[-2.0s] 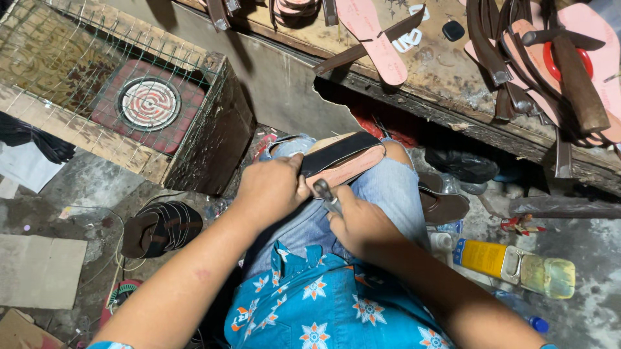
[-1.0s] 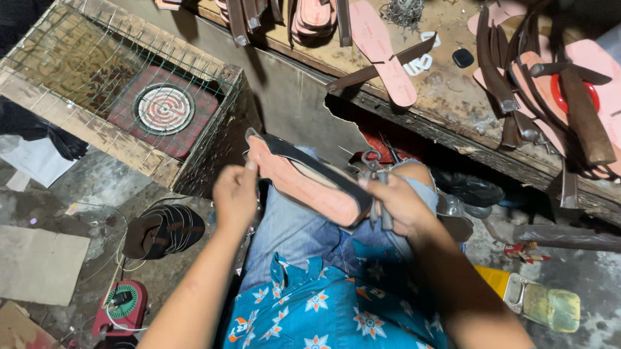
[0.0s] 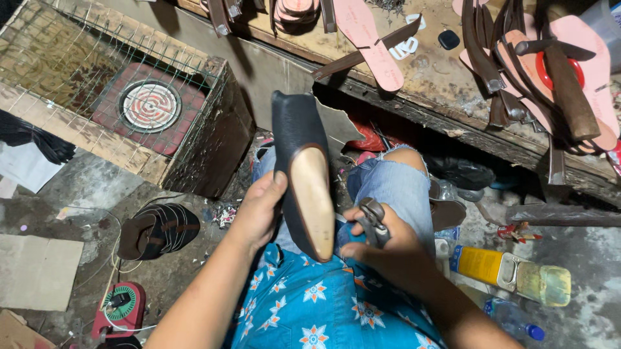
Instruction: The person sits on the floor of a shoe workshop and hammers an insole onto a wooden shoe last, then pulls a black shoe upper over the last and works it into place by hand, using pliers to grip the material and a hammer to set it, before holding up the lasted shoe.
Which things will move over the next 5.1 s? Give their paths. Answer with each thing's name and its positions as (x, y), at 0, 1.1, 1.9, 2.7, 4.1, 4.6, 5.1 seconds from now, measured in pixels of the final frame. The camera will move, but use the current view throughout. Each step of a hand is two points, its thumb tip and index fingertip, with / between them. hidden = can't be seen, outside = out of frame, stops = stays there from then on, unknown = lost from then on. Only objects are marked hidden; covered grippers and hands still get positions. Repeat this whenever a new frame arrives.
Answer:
black shoe on wooden last: (304, 174) (278, 172) (316, 218) (299, 192) (286, 145) (365, 174) (365, 182)
metal lasting pliers: (375, 225) (353, 169) (364, 263) (326, 199) (324, 180) (441, 182) (434, 214)
left hand: (282, 174)/(304, 171) (292, 190)/(289, 156) (334, 245)/(341, 208) (297, 201)/(305, 162) (300, 142)/(282, 120) (403, 194)/(404, 166) (404, 199)/(414, 176)
right hand: (348, 250)/(353, 217) (317, 183)/(327, 159) (370, 277)/(340, 264) (313, 216)/(314, 192) (309, 191)/(303, 179) (415, 190)/(440, 166) (425, 229)/(427, 211)

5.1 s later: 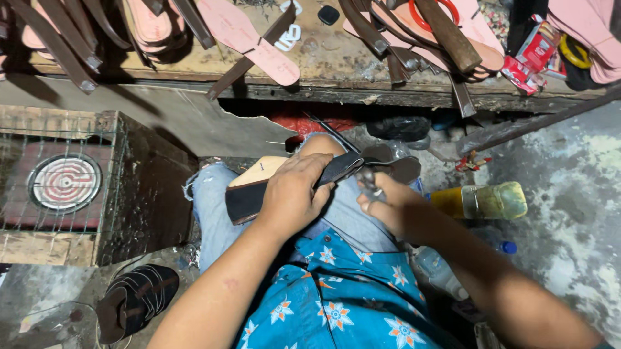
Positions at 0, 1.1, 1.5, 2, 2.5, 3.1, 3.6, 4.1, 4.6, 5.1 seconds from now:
black shoe on wooden last: (289, 184) (292, 171) (290, 183) (289, 180) (287, 175) (285, 187) (284, 176) (283, 185) (288, 179) (284, 184)
metal lasting pliers: (370, 186) (358, 164) (358, 175) (351, 172) (349, 161) (345, 177) (340, 165) (341, 171) (335, 180) (347, 171)
left hand: (331, 186)/(331, 161) (325, 166)/(324, 140) (326, 184)/(334, 154) (329, 175)/(324, 151) (332, 161)/(322, 145) (327, 178)/(327, 155) (325, 164)/(323, 143) (324, 176)/(328, 153) (318, 182)/(323, 152) (325, 176)/(318, 146)
right hand: (366, 204)/(364, 185) (347, 172)/(346, 165) (358, 193)/(364, 172) (339, 182)/(352, 162) (347, 178)/(349, 161) (346, 187)/(352, 177) (340, 179)/(339, 165) (348, 185)/(357, 176) (343, 205)/(353, 188) (356, 187)/(356, 173)

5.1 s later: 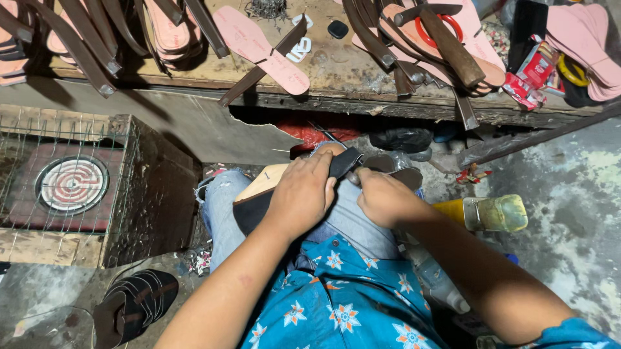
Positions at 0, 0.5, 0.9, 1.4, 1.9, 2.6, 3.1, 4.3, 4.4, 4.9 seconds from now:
left hand: (335, 182)/(328, 153) (330, 170)/(327, 141) (335, 172)/(333, 151) (336, 183)/(330, 155) (335, 170)/(336, 147) (342, 179)/(334, 158) (343, 164)/(338, 152) (349, 166)/(340, 165) (350, 169)/(340, 164) (351, 163)/(341, 158)
right hand: (363, 194)/(363, 181) (346, 182)/(350, 170) (354, 203)/(359, 188) (357, 198)/(363, 185) (355, 199)/(360, 184) (362, 194)/(369, 182) (362, 189)/(365, 180) (365, 186)/(367, 178) (368, 184)/(371, 175) (367, 180)/(368, 174)

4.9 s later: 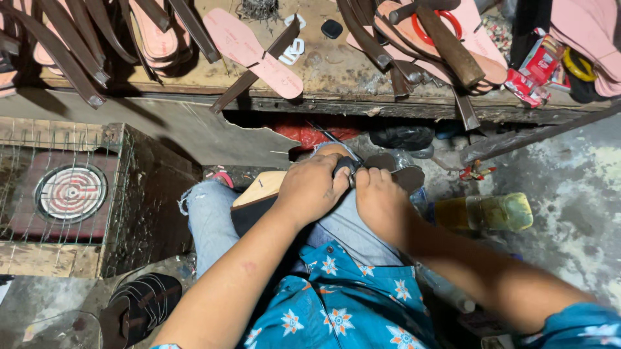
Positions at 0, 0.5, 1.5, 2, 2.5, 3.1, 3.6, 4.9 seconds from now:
black shoe on wooden last: (291, 194) (292, 195) (294, 198) (295, 195) (297, 193) (300, 197) (298, 195) (306, 170)
metal lasting pliers: (353, 179) (354, 182) (359, 189) (347, 188) (351, 191) (357, 190) (355, 194) (349, 259)
left hand: (345, 171)/(336, 166) (345, 175)/(336, 168) (346, 184)/(340, 174) (340, 179)/(340, 168) (339, 183)/(338, 170) (342, 186)/(338, 175) (336, 188)/(335, 174) (332, 166)/(330, 147)
right hand: (364, 186)/(365, 180) (363, 193)/(364, 187) (361, 200)/(364, 189) (353, 197)/(355, 191) (342, 202)/(352, 196) (354, 207)/(352, 192) (348, 218)/(361, 218) (426, 61)/(458, 37)

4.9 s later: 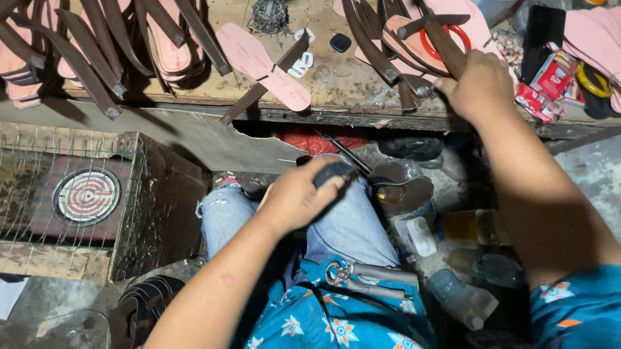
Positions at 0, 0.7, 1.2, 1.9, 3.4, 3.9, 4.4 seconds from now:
black shoe on wooden last: (310, 186) (287, 218) (287, 215) (287, 217) (268, 209) (296, 210) (256, 238)
wooden-handled hammer: (449, 50) (326, 168) (329, 153) (335, 198) (344, 99) stops
left hand: (336, 183)/(334, 163) (255, 147)/(299, 159) (262, 145)/(298, 158) (262, 149)/(299, 161) (241, 217)/(252, 180) (237, 269)/(246, 224) (211, 313)/(219, 267)
right hand: (435, 77)/(467, 54) (344, 199)/(345, 181) (335, 192)/(344, 176) (317, 217)/(328, 197) (267, 234)/(278, 191) (327, 174)/(313, 168) (290, 198)/(275, 200)

